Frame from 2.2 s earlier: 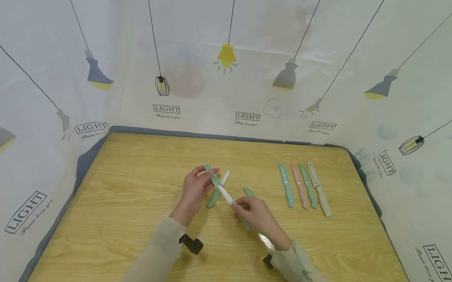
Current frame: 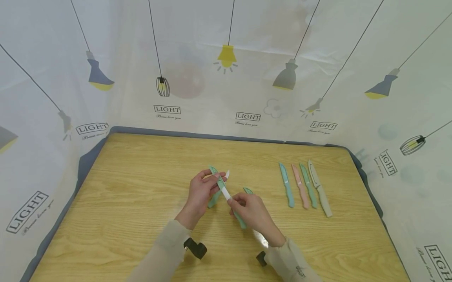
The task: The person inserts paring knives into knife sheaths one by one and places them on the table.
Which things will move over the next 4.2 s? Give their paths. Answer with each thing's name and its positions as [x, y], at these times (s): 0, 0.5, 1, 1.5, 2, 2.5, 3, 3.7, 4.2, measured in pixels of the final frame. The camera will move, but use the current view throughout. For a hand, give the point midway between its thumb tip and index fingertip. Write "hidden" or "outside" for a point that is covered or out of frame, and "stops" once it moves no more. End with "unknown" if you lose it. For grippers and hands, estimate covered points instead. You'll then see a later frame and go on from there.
mint green paring knife: [232, 204] [231, 201] [231, 200] [231, 198] [230, 197] [233, 197] [246, 196] [273, 186] [273, 185]
mint green knife sheath: [218, 178] [218, 178] [219, 179] [221, 179] [222, 180] [223, 182] [236, 179] [269, 172] [270, 172]
left hand: [219, 171] [220, 171] [221, 172] [224, 174] [225, 175] [225, 177] [220, 176] [211, 176] [211, 177]
right hand: [229, 199] [228, 197] [228, 195] [228, 194] [229, 193] [231, 194] [244, 193] [270, 188] [273, 188]

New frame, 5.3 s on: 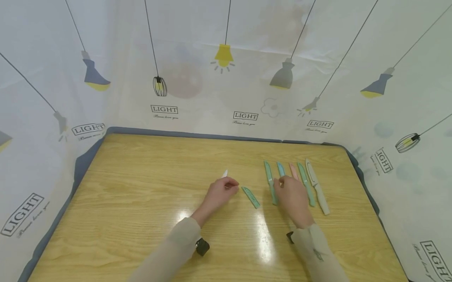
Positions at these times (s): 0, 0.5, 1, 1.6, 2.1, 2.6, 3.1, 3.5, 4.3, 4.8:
mint green paring knife: [223, 177] [223, 177] [223, 177] [223, 177] [223, 177] [223, 177] [223, 177] [223, 177] [207, 187] [209, 190]
mint green knife sheath: [251, 197] [253, 198] [253, 199] [246, 192] [241, 185] [230, 182] [207, 179] [197, 182] [191, 182] [189, 179]
left hand: [238, 184] [247, 191] [251, 195] [242, 190] [239, 187] [233, 179] [213, 176] [201, 178] [195, 176] [194, 174]
right hand: [275, 179] [279, 182] [278, 183] [274, 183] [267, 182] [253, 185] [233, 187] [223, 188] stops

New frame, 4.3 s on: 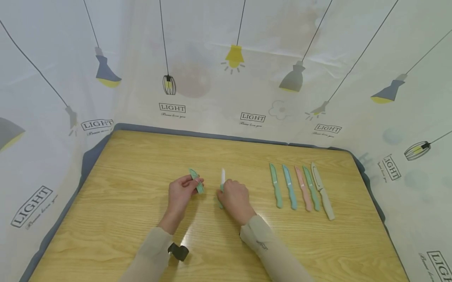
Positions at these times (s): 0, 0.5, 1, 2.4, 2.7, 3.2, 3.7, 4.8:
mint green paring knife: [222, 188] [224, 191] [229, 192] [241, 203] stops
mint green knife sheath: [197, 181] [195, 178] [200, 177] [213, 174] [214, 174] [216, 174] [217, 175] [222, 177]
left hand: [201, 176] [200, 173] [205, 172] [216, 169] [217, 169] [219, 170] [220, 171] [225, 173]
right hand: [224, 190] [226, 190] [229, 190] [237, 199] stops

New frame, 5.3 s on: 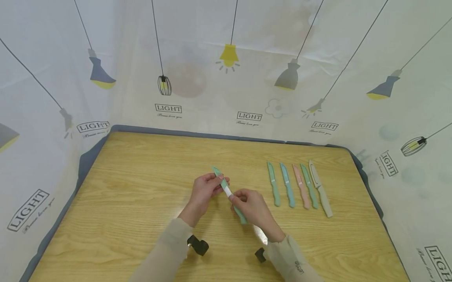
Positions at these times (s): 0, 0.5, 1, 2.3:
mint green paring knife: [232, 199] [232, 198] [232, 197] [248, 189]
mint green knife sheath: [220, 177] [222, 178] [223, 180] [243, 173]
right hand: [230, 195] [230, 194] [230, 192] [248, 189]

